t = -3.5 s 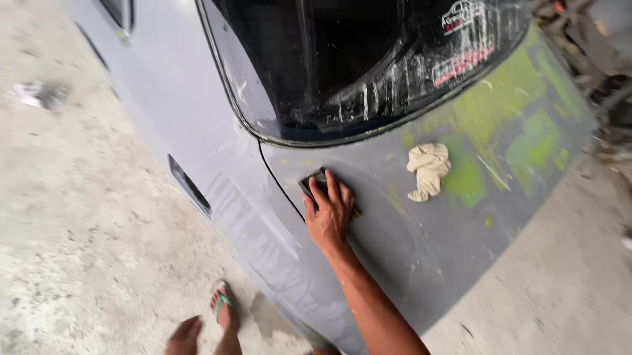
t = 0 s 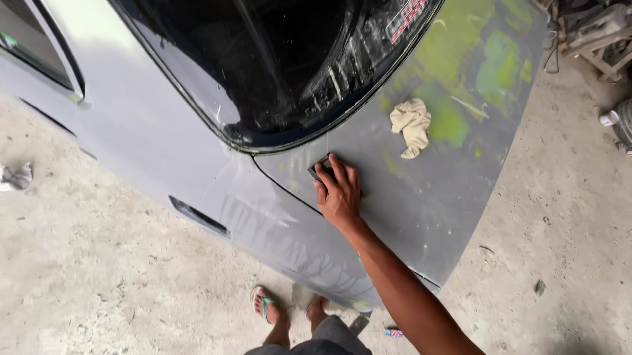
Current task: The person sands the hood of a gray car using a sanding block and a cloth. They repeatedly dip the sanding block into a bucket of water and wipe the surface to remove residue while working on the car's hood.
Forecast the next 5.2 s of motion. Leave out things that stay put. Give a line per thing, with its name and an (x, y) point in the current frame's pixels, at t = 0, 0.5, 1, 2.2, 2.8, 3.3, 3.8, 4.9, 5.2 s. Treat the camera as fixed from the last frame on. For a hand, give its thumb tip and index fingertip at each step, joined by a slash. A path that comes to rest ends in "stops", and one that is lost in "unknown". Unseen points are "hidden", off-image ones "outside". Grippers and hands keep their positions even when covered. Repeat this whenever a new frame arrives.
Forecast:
dark sandpaper sheet: (324, 169) (345, 135) (334, 189) (312, 185) (286, 172) (268, 159) (292, 176) (308, 167) (438, 213)
black sanding block: (327, 173) (348, 139) (337, 191) (316, 187) (289, 174) (271, 161) (296, 177) (311, 169) (438, 213)
right hand: (317, 184)/(317, 171) (338, 150)/(341, 135) (331, 207)/(326, 196) (311, 204)/(303, 194) (289, 191)/(278, 181) (272, 178)/(260, 170) (295, 193)/(284, 186) (305, 182)/(300, 169) (456, 202)/(433, 192)

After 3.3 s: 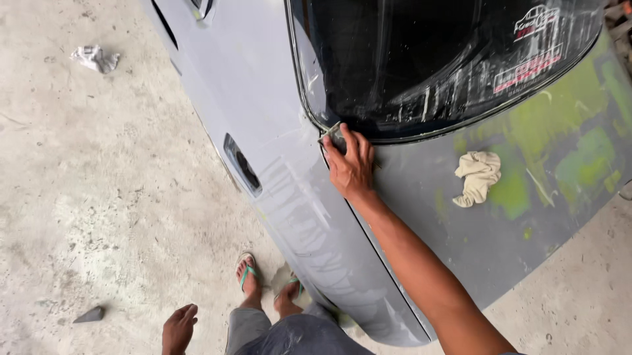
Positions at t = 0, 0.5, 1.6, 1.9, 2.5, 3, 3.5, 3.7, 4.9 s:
dark sandpaper sheet: (336, 139) (350, 165) (370, 163) (466, 266) (469, 273) (470, 274) (473, 275) (473, 275) (542, 239)
black sanding block: (338, 142) (352, 168) (372, 167) (466, 266) (469, 273) (470, 274) (473, 275) (473, 275) (546, 236)
left hand: (195, 312)/(196, 312) (190, 317)/(189, 320) (297, 230)/(280, 210) (353, 160)/(322, 135) (391, 180)/(370, 149) (482, 211)/(472, 174) (404, 202)/(388, 166) (430, 231)/(411, 191) (504, 210)/(499, 180)
right hand: (330, 158)/(325, 146) (343, 182)/(338, 170) (360, 175)/(362, 162) (489, 265)/(469, 245) (497, 278)/(472, 254) (497, 278)/(472, 253) (500, 280)/(476, 254) (500, 275)/(478, 255) (548, 243)/(566, 228)

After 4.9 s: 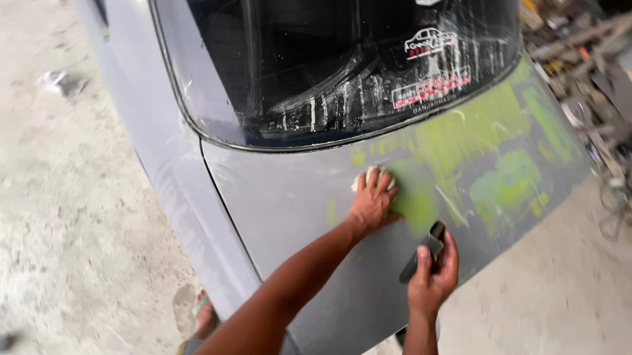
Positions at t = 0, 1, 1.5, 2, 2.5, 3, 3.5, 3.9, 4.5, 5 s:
crumpled beige cloth: (373, 179) (299, 281) (286, 275) (287, 273) (290, 271) (288, 269) (290, 275) (288, 269) (287, 275) (286, 278)
dark sandpaper sheet: (424, 252) (297, 211) (244, 167) (280, 199) (288, 164) (335, 204) (324, 175) (320, 188) (362, 279) (449, 245)
black sanding block: (427, 248) (300, 211) (247, 167) (283, 199) (291, 164) (337, 203) (327, 175) (323, 189) (365, 280) (450, 247)
left hand: (402, 224)/(396, 192) (322, 288)/(315, 278) (302, 278)/(294, 275) (304, 278)/(296, 273) (305, 275)/(297, 269) (303, 272)/(298, 267) (305, 276)/(298, 271) stops
right hand: (427, 256)/(448, 241) (299, 233)/(292, 212) (246, 186)/(243, 171) (283, 219)/(276, 202) (292, 188)/(287, 172) (333, 217)/(329, 200) (325, 204)/(322, 188) (320, 222)/(318, 199) (360, 298)/(364, 282) (431, 257)/(447, 252)

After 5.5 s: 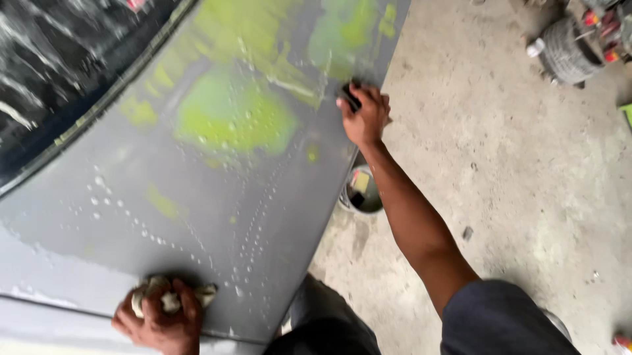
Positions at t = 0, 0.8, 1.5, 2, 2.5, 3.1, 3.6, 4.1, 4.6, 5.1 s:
crumpled beige cloth: (161, 298) (157, 284) (154, 282) (150, 279) (150, 277) (122, 319) outside outside (69, 354) (177, 210)
dark sandpaper sheet: (353, 97) (271, 289) (303, 275) (331, 209) (246, 321) outside outside (75, 325) (241, 279) (270, 240)
black sanding block: (354, 99) (276, 286) (305, 272) (332, 207) (250, 313) (251, 346) (13, 279) (98, 311) (248, 270) (282, 233)
left hand: (174, 291)/(163, 296) (165, 287)/(157, 294) (160, 289)/(152, 298) (159, 291)/(152, 293) (160, 289)/(149, 296) (125, 336)/(105, 347) outside outside outside (143, 334)/(87, 318)
right hand: (339, 117)/(347, 109) (266, 308)/(271, 290) (293, 292)/(303, 276) (315, 224)/(326, 211) (240, 348)/(242, 327) outside (0, 316)/outside (84, 345)/(58, 346) (244, 280)/(246, 267) (292, 228)/(290, 236)

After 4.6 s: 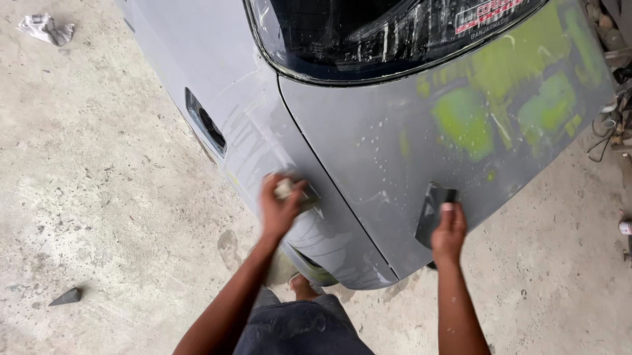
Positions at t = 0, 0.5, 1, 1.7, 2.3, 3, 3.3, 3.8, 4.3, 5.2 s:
crumpled beige cloth: (292, 191) (410, 150) stops
dark sandpaper sheet: (434, 214) (455, 210) (446, 233) (382, 225) (300, 120) (276, 79) (277, 100) (318, 165) (307, 147) (312, 148)
black sanding block: (439, 212) (456, 208) (447, 209) stops
left hand: (304, 194)/(296, 184) (374, 203)/(348, 173) (400, 240)/(398, 202) (355, 232)/(356, 237) (206, 275)/(202, 277) (187, 297)/(187, 302) (185, 288)/(185, 292) (186, 294)/(184, 296) (186, 284)/(186, 288) (188, 267)/(185, 269)
right hand: (443, 213)/(440, 210) (472, 207)/(466, 212) (428, 248)/(432, 213) (366, 213)/(369, 209) (308, 128)/(319, 134) (286, 87)/(298, 91) (291, 108)/(301, 109) (328, 172)/(338, 175) (318, 154)/(326, 157) (321, 159)/(329, 160)

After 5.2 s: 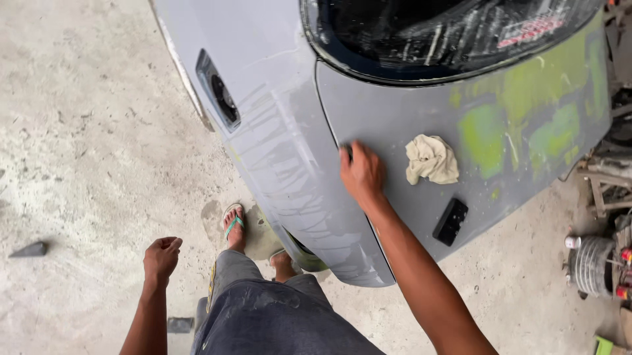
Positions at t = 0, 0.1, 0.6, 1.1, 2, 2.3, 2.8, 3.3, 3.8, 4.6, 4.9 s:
dark sandpaper sheet: (347, 152) (365, 188) (437, 266) (476, 292) (559, 300) stops
left hand: (181, 244)/(176, 244) (190, 233)/(184, 232) (394, 286)/(402, 234) (418, 264)/(416, 242) (456, 245)/(460, 219) (523, 287)/(529, 289) (504, 273)/(501, 275) (537, 298)/(550, 304) (509, 279)/(515, 285) (520, 281)/(532, 290) (485, 262)/(489, 265)
right hand: (343, 157)/(352, 160) (357, 189)/(366, 193) (403, 243)/(399, 248) (444, 249)/(426, 270) (521, 297)/(507, 263) (514, 305)/(508, 273) (517, 318)/(515, 283) (520, 323)/(524, 288) (507, 315)/(514, 282) (533, 335)/(528, 276) (493, 314)/(497, 267)

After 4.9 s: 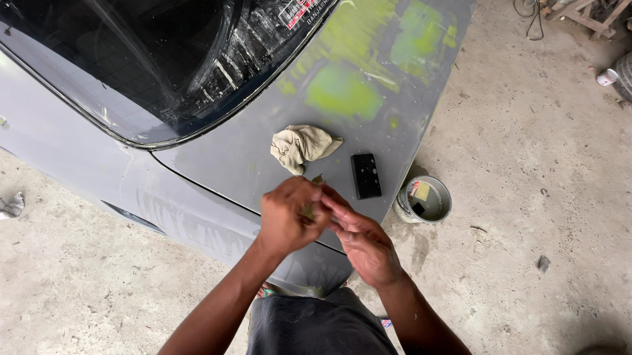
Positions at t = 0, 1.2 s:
dark sandpaper sheet: (312, 205) (291, 218)
black sanding block: (365, 176) (307, 205)
left hand: (317, 204)/(316, 205) (279, 203)/(293, 201)
right hand: (346, 241)/(326, 201) (315, 220)/(317, 193)

